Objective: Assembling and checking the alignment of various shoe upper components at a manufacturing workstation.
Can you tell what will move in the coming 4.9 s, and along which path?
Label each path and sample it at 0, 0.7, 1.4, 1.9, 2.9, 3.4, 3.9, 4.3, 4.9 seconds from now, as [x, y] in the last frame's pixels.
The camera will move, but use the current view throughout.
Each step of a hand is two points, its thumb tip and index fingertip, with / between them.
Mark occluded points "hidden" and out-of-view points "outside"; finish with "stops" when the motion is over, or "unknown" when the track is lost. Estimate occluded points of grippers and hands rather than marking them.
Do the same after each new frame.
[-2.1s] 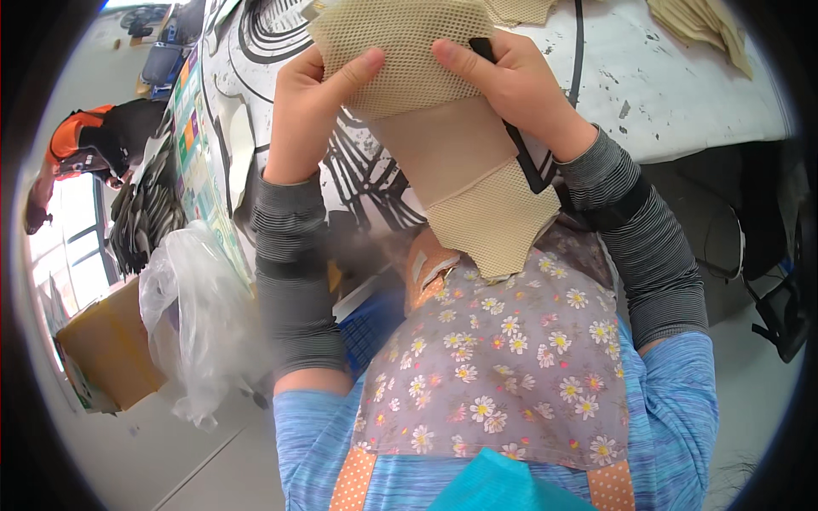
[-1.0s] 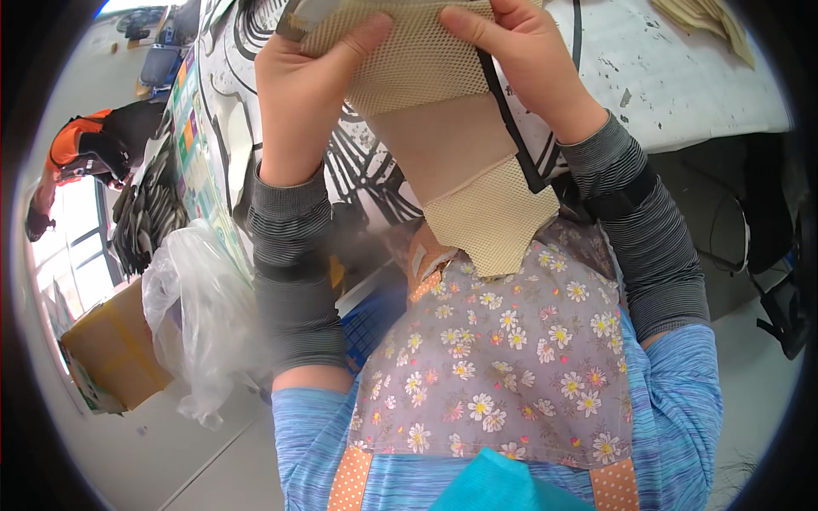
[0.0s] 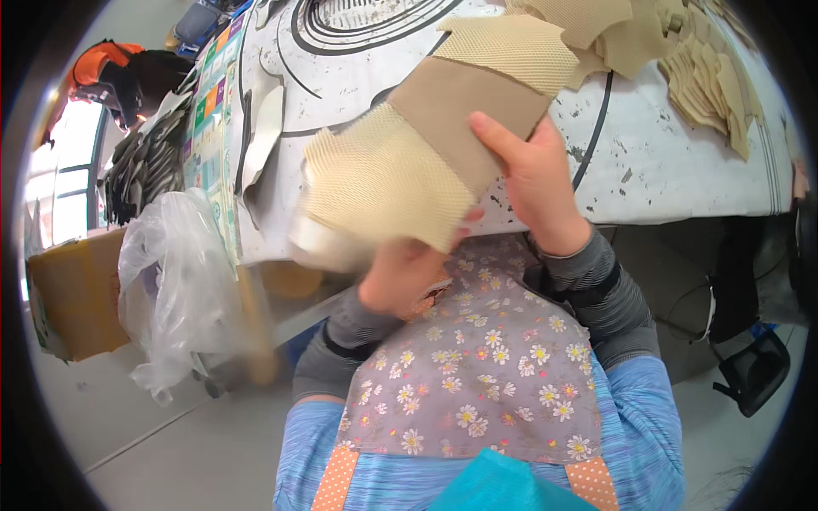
beige mesh-lined shoe upper assembly: [458, 128] [457, 211] [451, 217] [444, 223] [444, 220] [434, 232] [431, 239] [438, 239] [443, 234]
left hand: [420, 216]/[423, 176] [436, 199]/[427, 160] [439, 204]/[439, 172] [371, 150]/[350, 101] [408, 185]/[380, 123] [413, 198]/[379, 124] [411, 197]/[397, 136] [404, 186]/[404, 154] [410, 187]/[407, 159]
right hand: [480, 123]/[480, 90] [465, 188]/[463, 166] [473, 182]/[462, 161] [460, 194]/[443, 175] [455, 167]/[442, 126] [446, 141]/[446, 109] [480, 216]/[459, 216] [491, 225]/[465, 224] [460, 153]/[465, 139]

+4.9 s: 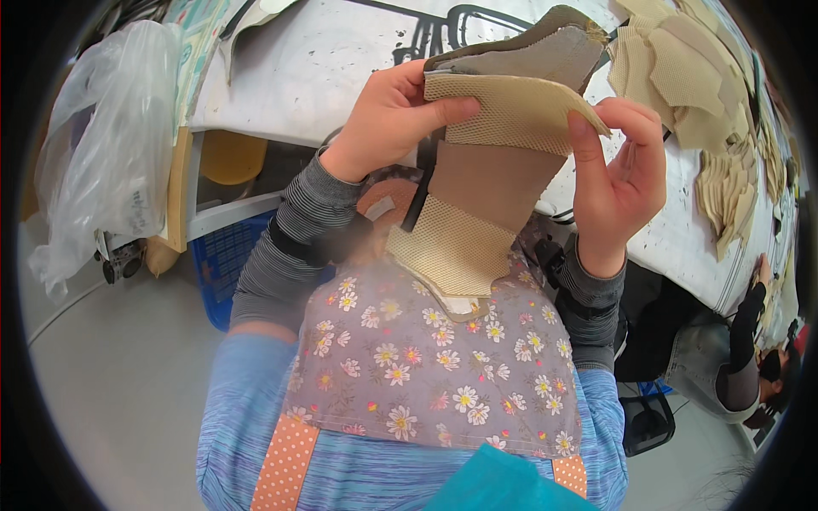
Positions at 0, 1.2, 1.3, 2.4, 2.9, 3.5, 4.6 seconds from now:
beige mesh-lined shoe upper assembly: [492, 183] [487, 180] [488, 183] [504, 188] [494, 184] [488, 181] [508, 144]
left hand: [471, 113]/[479, 84] [487, 108]/[500, 65] [478, 114]/[489, 81] [519, 102]/[510, 96] [529, 105]/[519, 96] [478, 101]/[497, 74] [516, 115]/[499, 62]
right hand: [569, 118]/[592, 113] [560, 112]/[583, 106] [559, 110]/[581, 103] [558, 94]/[584, 92] [519, 138]/[530, 112] [521, 139]/[514, 120] [537, 114]/[568, 73]

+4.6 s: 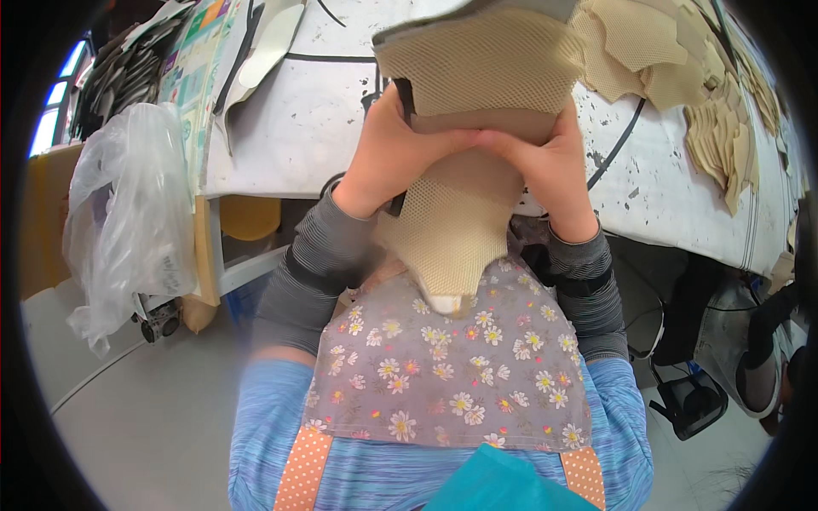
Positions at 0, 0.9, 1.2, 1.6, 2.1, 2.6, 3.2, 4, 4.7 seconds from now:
beige mesh-lined shoe upper assembly: [476, 160] [475, 161] [481, 167] [483, 172] [483, 181] [481, 181] [461, 187] [475, 107] [478, 106]
left hand: [475, 131]/[451, 86] [443, 67]/[440, 60] [461, 83]/[447, 59] [428, 69]/[428, 71] [440, 82]/[434, 63] [460, 100]/[449, 70] [440, 42]/[417, 28] [446, 83]/[452, 76] [452, 95]/[459, 82]
right hand: [491, 125]/[514, 76] [534, 79]/[516, 68] [531, 97]/[526, 66] [537, 106]/[527, 80] [510, 101]/[503, 82] [491, 97]/[486, 87] [471, 96]/[459, 98] [509, 85]/[501, 71] [517, 92]/[496, 87]

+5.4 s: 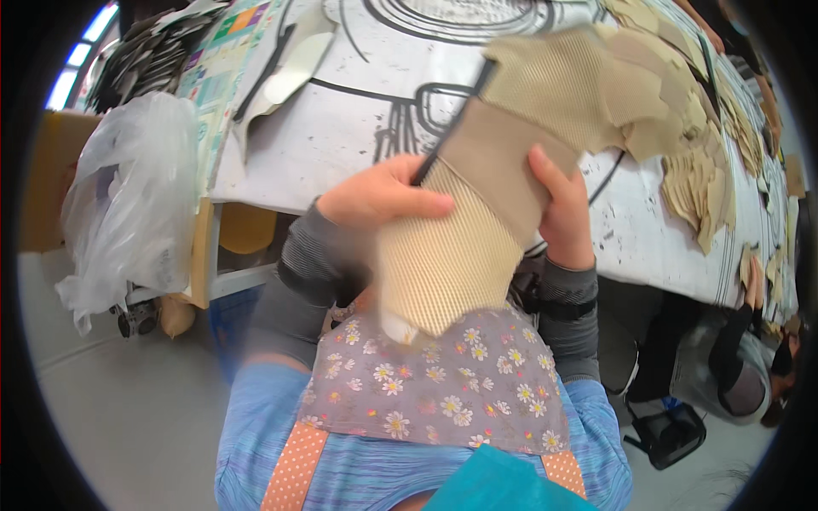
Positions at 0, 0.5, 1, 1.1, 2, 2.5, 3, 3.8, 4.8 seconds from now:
beige mesh-lined shoe upper assembly: [498, 166] [488, 171] [476, 166] [498, 164] [223, 390] [252, 320] [252, 320] [252, 320] hidden
grey shoe upper with black foam collar and white heel patch: [288, 64] [288, 64] [288, 64] [288, 64] [288, 64] [288, 64] [288, 64] [302, 56] [446, 138]
left hand: [456, 200]/[474, 188] [416, 122]/[452, 143] [383, 140]/[416, 149] [387, 164]/[417, 161] [250, 401]/[252, 395] [244, 325]/[247, 320] [305, 160]/[311, 163] [334, 172]/[332, 176] [382, 169]/[396, 157]
right hand: [543, 145]/[516, 137] [524, 126]/[480, 130] [462, 123]/[450, 129] [492, 109]/[472, 126] [454, 126]/[438, 152] [464, 169]/[456, 186] [372, 60]/[384, 64] outside/[344, 1] [629, 68]/[622, 68]

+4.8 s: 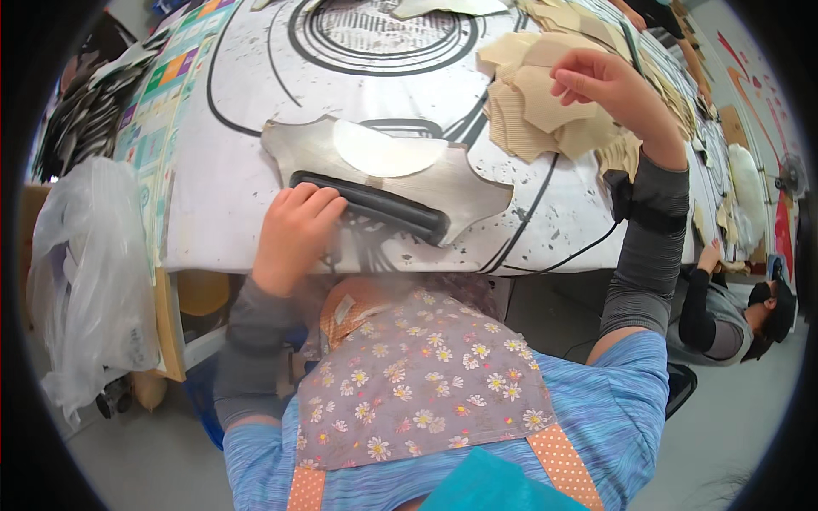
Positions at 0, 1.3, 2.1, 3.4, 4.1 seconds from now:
grey shoe upper with black foam collar and white heel patch: [386, 176] [328, 208] stops
beige mesh lining with brown center panel: [582, 100] [435, 215] [376, 313] [385, 233] [392, 235]
left hand: [329, 217]/[341, 203] [379, 265]/[351, 181] [320, 311]/[300, 292] [330, 214]/[350, 199] [340, 232]/[368, 206]
right hand: [557, 79]/[548, 79] [446, 263]/[437, 216] [452, 297]/[469, 281] [440, 187]/[411, 187] [433, 199]/[407, 197]

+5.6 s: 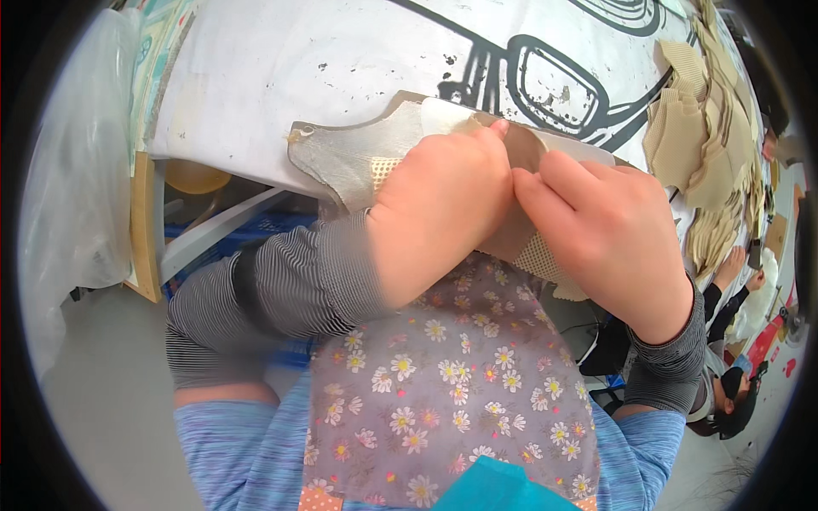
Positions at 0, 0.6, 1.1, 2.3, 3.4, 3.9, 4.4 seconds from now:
grey shoe upper with black foam collar and white heel patch: [428, 134] [428, 134] [428, 134] [567, 179] [580, 193] [562, 200] [536, 190]
beige mesh lining with brown center panel: [515, 198] [530, 199] [536, 197] [532, 231] [560, 239] [556, 229] [542, 223]
left hand: [469, 175]/[493, 125] [454, 175]/[497, 125] [455, 184]/[508, 139] [560, 207]/[559, 163] [585, 196]/[584, 169] [598, 191]/[628, 153] [617, 176]/[616, 150]
right hand: [555, 207]/[533, 180] [575, 177]/[553, 147] [575, 158]/[563, 137] [618, 201]/[638, 211] [647, 199]/[669, 218] [655, 183]/[679, 194] [698, 200]/[729, 181]

